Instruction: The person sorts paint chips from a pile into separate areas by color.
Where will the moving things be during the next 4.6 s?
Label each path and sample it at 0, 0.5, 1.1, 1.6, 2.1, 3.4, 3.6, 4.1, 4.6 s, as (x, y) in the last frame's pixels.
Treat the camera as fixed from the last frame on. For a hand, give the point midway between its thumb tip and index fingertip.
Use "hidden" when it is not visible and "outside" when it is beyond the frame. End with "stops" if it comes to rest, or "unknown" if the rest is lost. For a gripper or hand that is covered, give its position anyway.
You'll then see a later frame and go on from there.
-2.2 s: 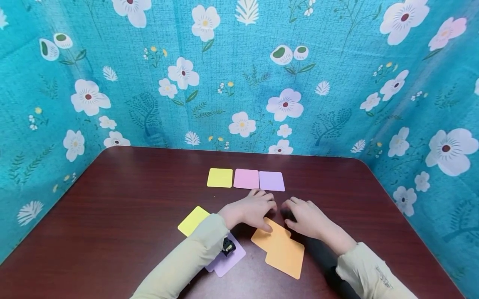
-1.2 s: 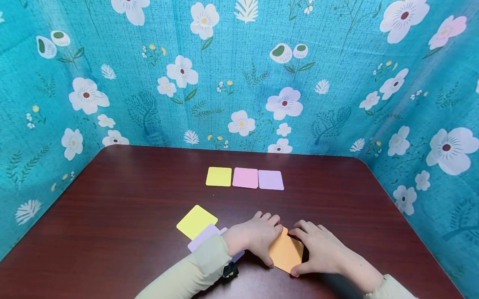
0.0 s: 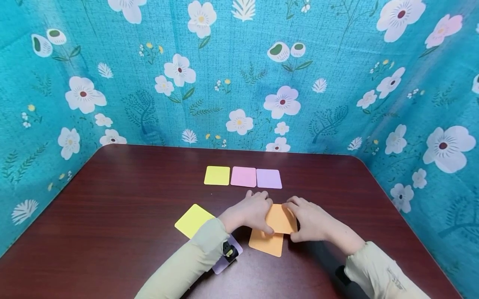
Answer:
orange paint chip: (280, 218) (274, 204) (273, 203) (273, 202) (272, 201) (272, 201) (272, 201) hidden hidden
orange paint chip: (266, 241) (266, 241) (266, 241) (266, 241) (266, 241) (268, 232) (269, 227) (273, 211) (274, 202)
left hand: (274, 223) (271, 207) (271, 207) (270, 207) (263, 224) (263, 233) (265, 229) (269, 213) (270, 204)
right hand: (291, 222) (283, 209) (283, 209) (281, 209) (278, 232) (278, 235) (280, 230) (282, 213) (283, 204)

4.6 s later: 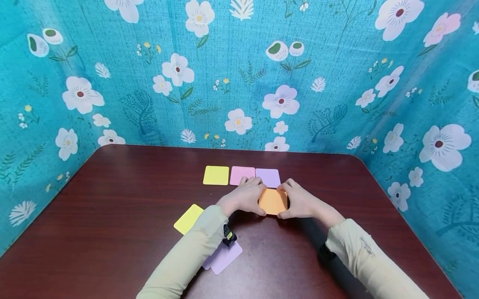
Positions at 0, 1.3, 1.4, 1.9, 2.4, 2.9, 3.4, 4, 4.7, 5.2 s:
lavender paint chip: (210, 261) (210, 261) (210, 261) (210, 261) (210, 261) (210, 261) (210, 261) (211, 256) (220, 254) (227, 245)
left hand: (269, 204) (269, 204) (269, 204) (261, 206) (246, 215) (232, 224) (221, 232) (209, 244) (216, 243) (224, 237)
right hand: (282, 204) (283, 205) (283, 205) (279, 207) (267, 216) (250, 226) (239, 236) (231, 247) (230, 250) (234, 242)

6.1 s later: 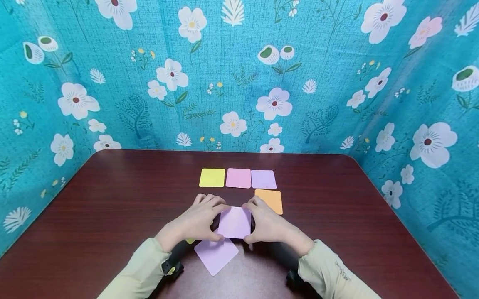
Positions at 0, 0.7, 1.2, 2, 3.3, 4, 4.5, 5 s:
lavender paint chip: (235, 223) (248, 211) (254, 201) (261, 186) (265, 177) stops
left hand: (231, 224) (242, 214) (248, 205) (257, 191) (261, 182) (262, 182) (261, 183) (258, 179)
right hand: (247, 223) (259, 210) (265, 200) (272, 188) (275, 178) stops

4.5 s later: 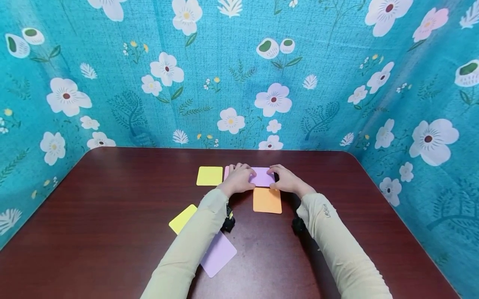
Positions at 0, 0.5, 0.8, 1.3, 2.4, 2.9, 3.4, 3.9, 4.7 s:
lavender paint chip: (216, 254) (216, 254) (216, 254) (216, 254) (216, 254) (216, 254) (216, 254) (220, 248) (223, 241)
left hand: (260, 181) (257, 178) (250, 180) (242, 188) (229, 210) (221, 224) (217, 242) (220, 241) (221, 239)
right hand: (273, 180) (272, 178) (271, 180) (266, 184) (254, 202) (246, 218) (241, 231) (239, 240) (236, 245)

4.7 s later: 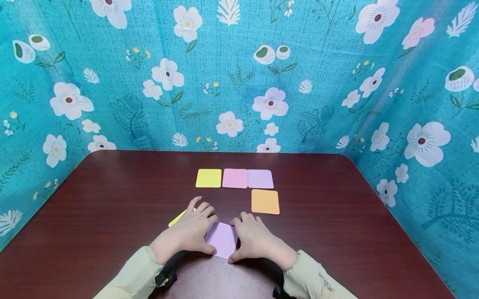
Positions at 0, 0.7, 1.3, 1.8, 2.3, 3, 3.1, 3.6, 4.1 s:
lavender paint chip: (222, 240) (224, 236) (235, 221) (245, 207) (252, 196) (257, 184) (257, 183) (260, 178) (260, 177)
left hand: (220, 238) (222, 237) (230, 223) (240, 209) (247, 197) (253, 187) (254, 186) (257, 181) (258, 181)
right hand: (234, 244) (239, 238) (249, 222) (257, 208) (261, 198) (267, 187) (268, 186) (269, 182) (269, 182)

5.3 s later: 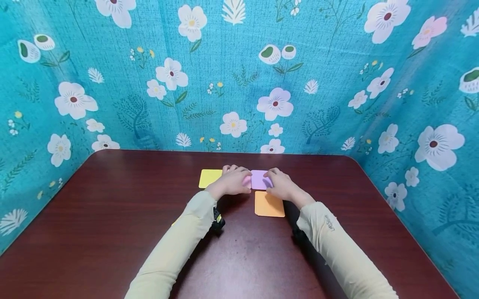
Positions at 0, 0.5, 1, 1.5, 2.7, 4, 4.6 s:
yellow paint chip: (175, 223) (175, 223) (175, 223) (175, 223) (200, 226) (203, 222) (208, 209)
left hand: (256, 183) (243, 190) (233, 198) (219, 209) (202, 226) (205, 225) (208, 210)
right hand: (270, 183) (265, 187) (254, 193) (237, 202) (212, 227) (215, 224) (219, 210)

